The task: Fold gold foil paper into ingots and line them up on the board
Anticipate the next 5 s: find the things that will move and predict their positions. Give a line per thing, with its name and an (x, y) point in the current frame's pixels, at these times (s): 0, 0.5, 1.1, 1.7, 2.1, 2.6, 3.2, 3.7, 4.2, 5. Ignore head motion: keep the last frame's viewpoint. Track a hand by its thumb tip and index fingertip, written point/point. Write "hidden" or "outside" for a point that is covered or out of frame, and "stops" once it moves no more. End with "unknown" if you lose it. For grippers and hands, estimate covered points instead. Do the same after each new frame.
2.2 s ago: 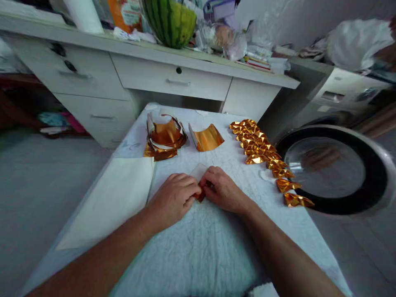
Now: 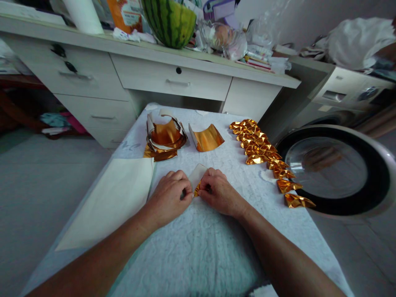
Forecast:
left hand: (190, 193)/(190, 197) (187, 195)/(189, 199) (190, 190)/(191, 192) (192, 198)/(192, 198) (191, 194)/(191, 199) (190, 195)/(190, 196) (194, 192)/(197, 190) (191, 195)/(196, 192) (190, 195)/(196, 191) (195, 200)/(196, 192)
right hand: (202, 191)/(203, 195) (201, 191)/(203, 194) (200, 192)/(202, 195) (199, 194)/(199, 195) (200, 189)/(201, 195) (202, 190)/(203, 194) (200, 190)/(200, 189) (194, 193)/(198, 185) (200, 189)/(189, 171) (214, 184)/(209, 172)

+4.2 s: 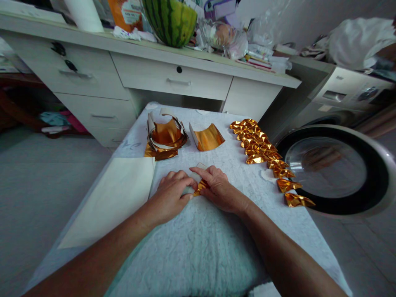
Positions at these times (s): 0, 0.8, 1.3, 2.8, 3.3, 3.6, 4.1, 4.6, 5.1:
left hand: (191, 194)/(196, 190) (196, 199)/(197, 191) (196, 195)/(199, 191) (194, 195)/(202, 192) (192, 192)/(200, 188) (191, 184)/(193, 188) (186, 183)/(191, 188) (189, 188)/(194, 193) (189, 190)/(194, 193)
right hand: (201, 188)/(190, 170) (214, 183)/(209, 172) (216, 181)/(206, 178) (213, 181)/(203, 175) (213, 181)/(203, 180) (211, 180)/(202, 173) (209, 181)/(204, 183) (210, 186)/(206, 189) (217, 189)/(211, 184)

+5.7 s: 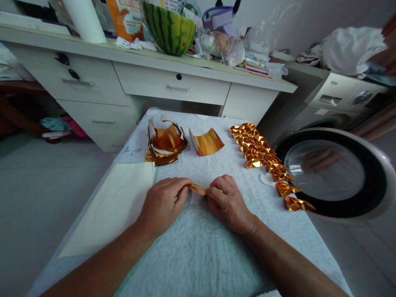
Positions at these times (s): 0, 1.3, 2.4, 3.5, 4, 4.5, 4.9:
left hand: (185, 187)/(192, 184) (191, 187)/(201, 182) (188, 201)/(191, 202) (192, 204)/(192, 202) (191, 203)/(191, 202) stops
right hand: (209, 194)/(206, 198) (196, 208)/(193, 210) (201, 201)/(199, 204) (200, 200)/(199, 204) (199, 202)/(199, 196) (204, 200)/(196, 176) (213, 195)/(208, 167)

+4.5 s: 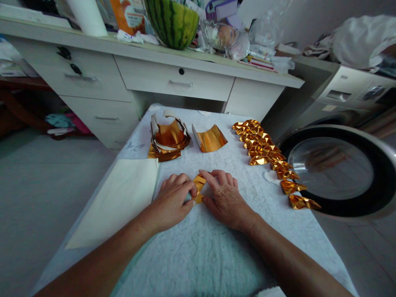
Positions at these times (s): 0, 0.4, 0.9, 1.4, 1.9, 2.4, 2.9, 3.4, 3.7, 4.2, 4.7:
left hand: (192, 199)/(194, 198) (191, 199)/(195, 199) (190, 200)/(195, 198) (190, 199)/(196, 196) (190, 183)/(194, 185) (187, 178)/(196, 180) (190, 183)/(199, 184) (194, 191)/(201, 188) (196, 192)/(201, 187) (197, 205)/(198, 194) (201, 203)/(199, 198)
right hand: (207, 197)/(199, 173) (216, 192)/(211, 164) (211, 175)/(209, 177) (211, 180)/(211, 181) (213, 178)/(214, 177) (211, 186)/(208, 188) (213, 188)/(208, 191) (218, 192)/(207, 194) (218, 194)/(209, 195) (212, 196)/(209, 198) (217, 198)/(211, 198)

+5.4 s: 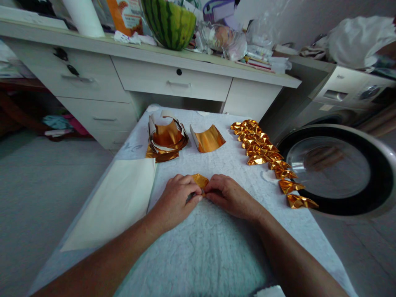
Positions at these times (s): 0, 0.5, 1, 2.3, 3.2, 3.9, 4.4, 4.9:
left hand: (201, 196)/(201, 199) (201, 197)/(199, 201) (200, 193)/(198, 199) (199, 193)/(197, 199) (196, 194)/(198, 193) (197, 194)/(201, 191) stops
right hand: (207, 195)/(206, 198) (203, 194)/(205, 192) (208, 193)/(208, 196) (207, 192)/(206, 195) (207, 191)/(207, 194) (210, 197)/(207, 191) (205, 190)/(206, 189) (208, 191)/(206, 182)

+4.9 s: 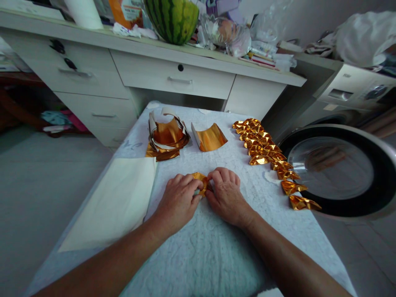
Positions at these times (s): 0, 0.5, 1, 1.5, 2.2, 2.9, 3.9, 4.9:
left hand: (199, 194)/(202, 191) (198, 194)/(203, 191) (198, 198)/(203, 194) (189, 187)/(193, 184) (191, 186)/(197, 182) (180, 195)/(192, 186) (189, 183)/(186, 175) (183, 191)/(190, 194)
right hand: (209, 191)/(208, 181) (220, 195)/(211, 178) (219, 194)/(208, 192) (214, 194)/(211, 193) (204, 198)/(202, 195) (210, 188)/(207, 192) (214, 183)/(211, 186) (213, 193)/(209, 184)

